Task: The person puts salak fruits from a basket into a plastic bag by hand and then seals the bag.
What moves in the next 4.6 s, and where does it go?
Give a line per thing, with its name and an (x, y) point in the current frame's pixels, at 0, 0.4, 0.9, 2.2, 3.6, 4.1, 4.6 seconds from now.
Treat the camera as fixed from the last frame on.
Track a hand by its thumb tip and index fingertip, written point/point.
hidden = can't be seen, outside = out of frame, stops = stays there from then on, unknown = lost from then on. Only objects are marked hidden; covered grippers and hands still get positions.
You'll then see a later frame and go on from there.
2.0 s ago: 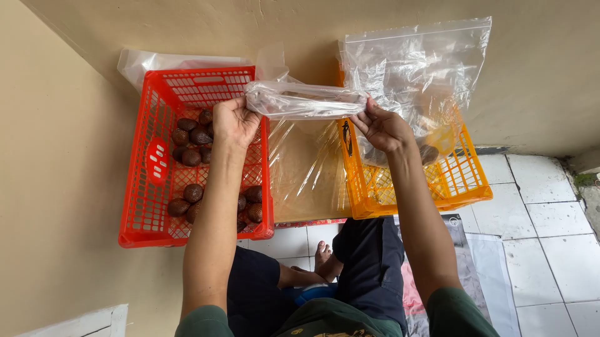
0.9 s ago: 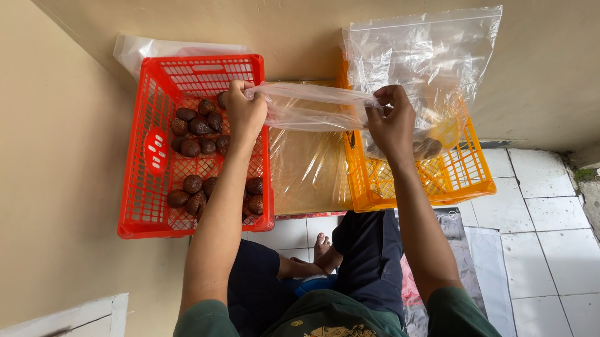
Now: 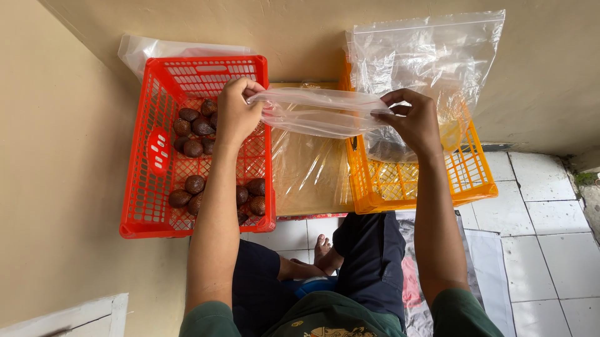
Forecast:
clear zip bag with red seal line: (319, 112) (330, 123) (332, 110) (338, 105) (328, 105) (315, 107) (308, 142)
left hand: (261, 100)/(261, 92) (282, 118)/(281, 115) (274, 102)/(276, 90) (283, 113)/(283, 106) (265, 88)/(268, 94) (256, 82)/(250, 97) (278, 78)/(276, 106)
right hand: (377, 117)/(382, 99) (391, 101)/(384, 108) (401, 93)/(389, 95) (402, 98)/(396, 94) (393, 107)/(389, 98) (380, 107)/(370, 100) (323, 146)/(323, 106)

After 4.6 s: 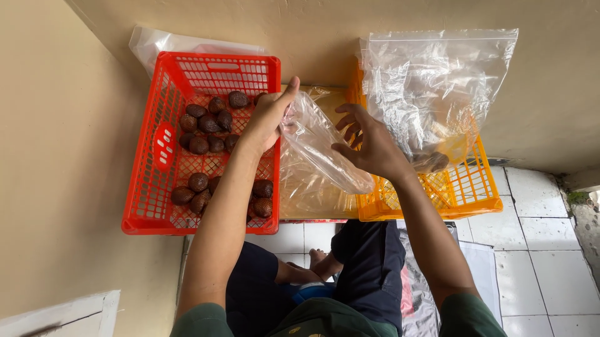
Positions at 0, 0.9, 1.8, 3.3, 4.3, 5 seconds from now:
clear zip bag with red seal line: (321, 145) (330, 137) (326, 152) (321, 166) stops
left hand: (295, 80)/(290, 108) (319, 122)/(296, 92) (294, 129)/(303, 104) (304, 154)/(306, 151) (238, 130)/(244, 127) (229, 147)/(239, 139)
right hand: (336, 150)/(339, 110) (337, 127)/(342, 119) (322, 156)/(314, 137) (340, 175)/(317, 147) (354, 122)/(351, 117) (355, 123)/(351, 120)

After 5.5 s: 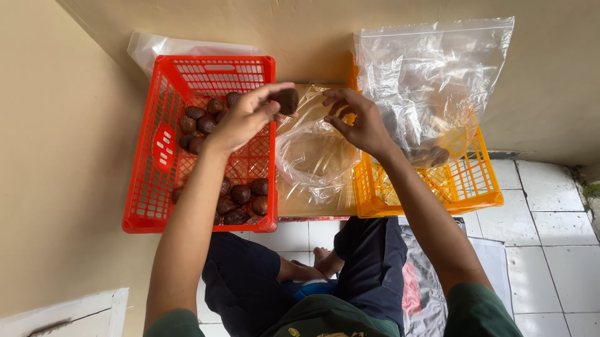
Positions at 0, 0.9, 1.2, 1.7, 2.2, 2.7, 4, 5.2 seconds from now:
brown salak fruit: (285, 100) (310, 106) (313, 109) (305, 154) (319, 156) (313, 156) stops
brown salak fruit: (196, 145) (196, 145) (196, 145) (217, 132) (241, 118) (267, 102) (315, 127) (315, 154)
left hand: (281, 107)/(293, 87) (315, 106)/(305, 108) (318, 117)/(308, 115) (218, 140)/(217, 130) (203, 158)/(207, 140) (272, 111)/(263, 92) (320, 143)/(316, 121) (258, 110)/(267, 99)
right hand: (326, 118)/(326, 93) (308, 126)/(324, 104) (312, 127)/(327, 107) (311, 164)/(313, 148) (320, 167)/(329, 153) (323, 143)/(322, 133) (314, 135)/(326, 112) (311, 169)/(305, 156)

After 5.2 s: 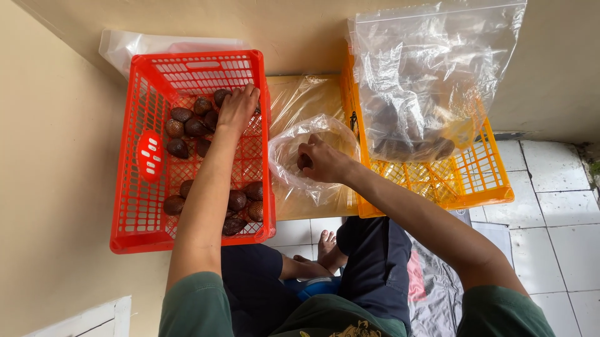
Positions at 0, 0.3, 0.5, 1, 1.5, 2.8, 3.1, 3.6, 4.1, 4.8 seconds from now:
brown salak fruit: (253, 103) (240, 97) (239, 89) (306, 121) (308, 121) (333, 154) stops
brown salak fruit: (221, 97) (221, 97) (221, 97) (221, 97) (221, 97) (221, 97) (226, 98) (287, 111) (318, 122) (317, 174)
left hand: (247, 108)/(255, 96) (239, 115)/(234, 89) (249, 107)/(230, 80) (305, 133)/(304, 109) (305, 127)/(309, 107) (227, 114)/(218, 96) (228, 110)/(222, 91) (293, 124)/(283, 97) (314, 147)/(310, 119) (306, 139)/(305, 126)
right hand: (305, 172)/(299, 158) (305, 171)/(301, 156) (305, 160)/(304, 150) (305, 143)/(314, 111) (304, 141)/(316, 110) (343, 157)/(337, 151) (340, 158)/(337, 152) (313, 123)/(314, 110) (312, 129)/(319, 105) (326, 185)/(315, 173)

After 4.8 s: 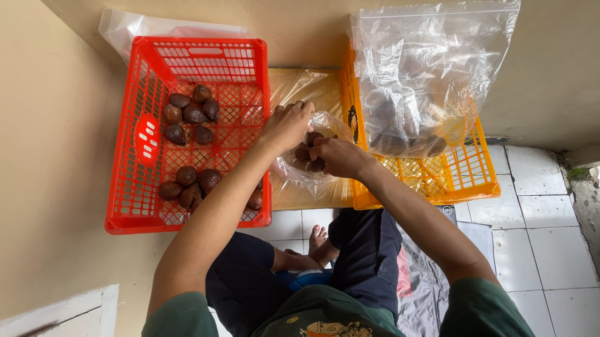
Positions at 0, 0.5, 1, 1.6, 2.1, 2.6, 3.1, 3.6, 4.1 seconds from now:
clear zip bag with red seal line: (313, 154) (311, 155) (315, 149) (315, 141) (314, 136) (313, 127) (314, 128) (319, 117) (318, 119)
brown salak fruit: (333, 147) (333, 147) (333, 147) (332, 147) (320, 147) hidden hidden hidden hidden
left hand: (307, 128)/(307, 115) (310, 125)/(312, 114) (300, 121)/(312, 111) (318, 89)/(316, 87) (291, 103)/(287, 76) (261, 107)/(260, 102) (264, 120)/(262, 114) (240, 92)/(252, 91) (248, 90)/(247, 85)
right hand: (325, 174)/(315, 162) (317, 149)/(314, 144) (328, 190)/(329, 187) (328, 176)/(329, 171) (339, 151)/(350, 139) (381, 124)/(376, 108) (377, 113)/(372, 107) (409, 111)/(390, 95) (405, 98)/(404, 91)

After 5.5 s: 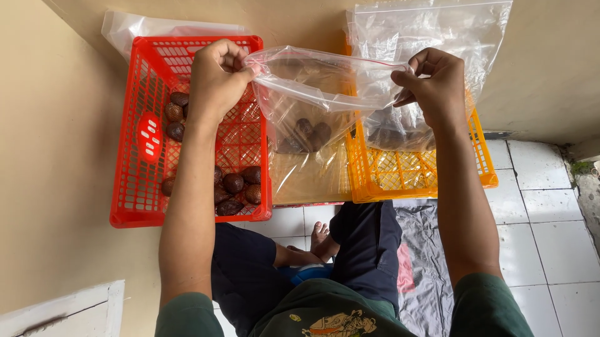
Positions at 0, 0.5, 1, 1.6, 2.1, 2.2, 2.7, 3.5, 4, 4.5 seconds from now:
clear zip bag with red seal line: (317, 103) (317, 107) (316, 108) (317, 94) (317, 96) (319, 96) (326, 89) (317, 92) stops
left hand: (259, 69)/(248, 64) (231, 85)/(240, 69) (251, 103)/(251, 100) (253, 59)/(251, 44) (230, 64)/(237, 56) (227, 68)/(240, 61) (261, 41)/(259, 35) (229, 49)/(246, 21) (230, 58)/(234, 49) (227, 67)/(218, 45)
right hand: (392, 73)/(407, 77) (402, 73)/(404, 67) (428, 81)/(409, 73) (405, 60)/(416, 55) (434, 58)/(427, 49) (425, 55)/(425, 53) (424, 46)/(423, 45) (425, 65)/(425, 60) (418, 61)/(419, 62) (437, 62)/(427, 56)

